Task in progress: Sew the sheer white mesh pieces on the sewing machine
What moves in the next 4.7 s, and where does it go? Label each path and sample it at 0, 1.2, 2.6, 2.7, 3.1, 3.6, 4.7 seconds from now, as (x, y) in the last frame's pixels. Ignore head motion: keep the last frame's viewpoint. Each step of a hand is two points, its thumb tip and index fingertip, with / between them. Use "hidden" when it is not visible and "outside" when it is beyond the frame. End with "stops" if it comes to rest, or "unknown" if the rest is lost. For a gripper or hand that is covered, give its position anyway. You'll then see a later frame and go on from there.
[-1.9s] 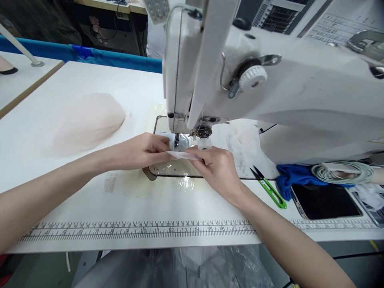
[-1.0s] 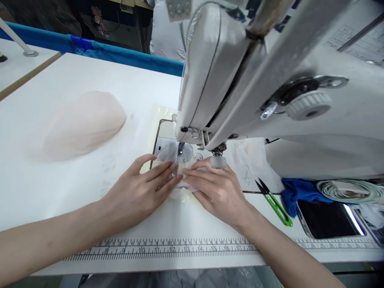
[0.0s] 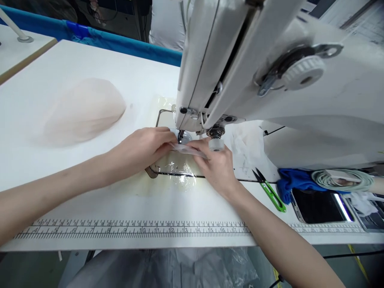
sheer white mesh piece: (185, 149) (178, 150) (178, 144) (178, 144) (178, 143) (179, 145) (181, 152)
left hand: (171, 145)/(175, 150) (166, 160)/(181, 156) (169, 149)/(179, 146) (169, 148)/(179, 146) (170, 148)/(179, 145) (173, 151)/(180, 141) (174, 161)/(180, 150)
right hand: (194, 148)/(187, 148) (192, 158)/(182, 160) (192, 152)/(183, 149) (192, 151)/(183, 148) (192, 151)/(183, 147) (195, 151)/(183, 146) (191, 155)/(184, 151)

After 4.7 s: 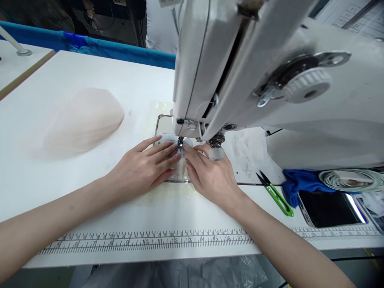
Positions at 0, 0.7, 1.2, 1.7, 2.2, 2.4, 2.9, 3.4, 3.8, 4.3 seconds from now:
sheer white mesh piece: (181, 158) (180, 159) (180, 160) (180, 160) (180, 159) (179, 157) (179, 156) (178, 155) (177, 153) (179, 148)
left hand: (174, 168)/(180, 157) (174, 166)/(182, 157) (173, 186)/(178, 172) (169, 173)/(178, 163) (170, 170)/(177, 161) (170, 167)/(178, 157) (168, 170)/(178, 161) (171, 169)/(178, 159) (172, 170)/(175, 156) (176, 164)/(177, 147)
right hand: (191, 161)/(184, 157) (190, 162)/(184, 148) (185, 177)/(183, 169) (189, 173)/(182, 173) (190, 170)/(183, 170) (189, 168)/(182, 166) (188, 168)/(181, 163) (186, 169)/(180, 164) (186, 166)/(180, 159) (186, 162)/(183, 153)

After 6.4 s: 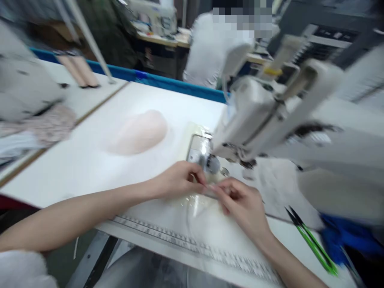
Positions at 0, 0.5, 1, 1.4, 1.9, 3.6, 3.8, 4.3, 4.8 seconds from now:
sheer white mesh piece: (203, 197) (203, 200) (202, 203) (202, 206) (203, 205) (209, 204) (208, 205) (207, 194) (210, 186)
left hand: (210, 191)/(203, 189) (204, 175)/(199, 171) (203, 206)/(200, 197) (205, 201)/(205, 205) (204, 193)/(207, 200) (206, 185)/(207, 185) (206, 190)/(209, 196) (202, 183)/(204, 181) (204, 186)/(213, 181)

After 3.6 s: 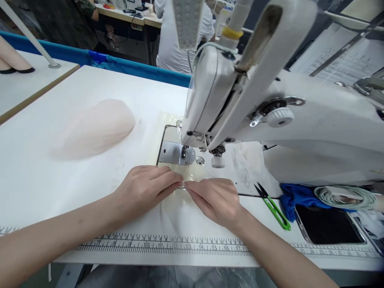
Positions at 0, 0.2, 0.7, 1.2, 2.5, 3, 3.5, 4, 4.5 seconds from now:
sheer white mesh piece: (182, 198) (180, 201) (182, 186) (184, 178) (185, 169) (186, 173) (192, 170) (191, 166) (186, 169)
left hand: (178, 179)/(179, 179) (178, 185)/(181, 190) (175, 177)/(178, 174) (177, 179)/(188, 172) (180, 175)/(185, 163) (179, 176)/(186, 167) (182, 163)/(183, 167) (185, 163)/(184, 171) (172, 177)/(186, 171)
right hand: (192, 185)/(187, 187) (194, 195)/(189, 199) (188, 172)/(186, 175) (190, 171)/(186, 164) (192, 165)/(187, 154) (191, 176)/(193, 170) (192, 174)/(197, 169) (192, 164)/(192, 166) (194, 174)/(189, 176)

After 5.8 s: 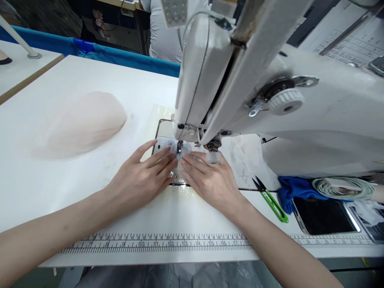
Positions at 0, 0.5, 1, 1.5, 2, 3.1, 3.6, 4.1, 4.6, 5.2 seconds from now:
left hand: (173, 173)/(180, 163) (174, 171)/(179, 159) (173, 169)/(180, 155) (176, 181)/(182, 167) (164, 154)/(164, 143) (178, 180)/(180, 158) (178, 178)/(181, 156) (170, 170)/(178, 162) (166, 176)/(177, 167) (168, 173)/(178, 163)
right hand: (185, 169)/(183, 163) (186, 165)/(183, 159) (185, 162)/(184, 157) (191, 159)/(192, 157) (204, 166)/(186, 164) (198, 166)/(183, 156) (200, 164)/(184, 151) (187, 166)/(181, 167) (183, 176)/(178, 170) (183, 174)/(180, 166)

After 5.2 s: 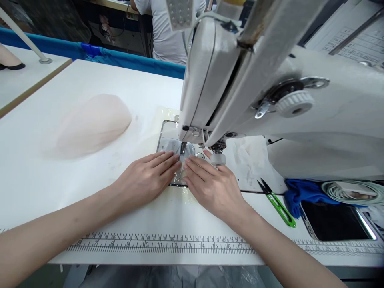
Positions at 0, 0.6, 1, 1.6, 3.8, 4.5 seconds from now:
sheer white mesh piece: (181, 158) (181, 156) (181, 153) (179, 152) (251, 162) (268, 164)
left hand: (172, 174)/(182, 165) (174, 178)/(179, 167) (175, 174)/(179, 162) (167, 156)/(171, 149) (144, 178)/(154, 172) (243, 177)/(244, 167)
right hand: (187, 175)/(184, 167) (202, 167)/(185, 163) (201, 164)/(186, 160) (201, 162)/(189, 156) (266, 181)/(249, 166) (302, 163)/(293, 157)

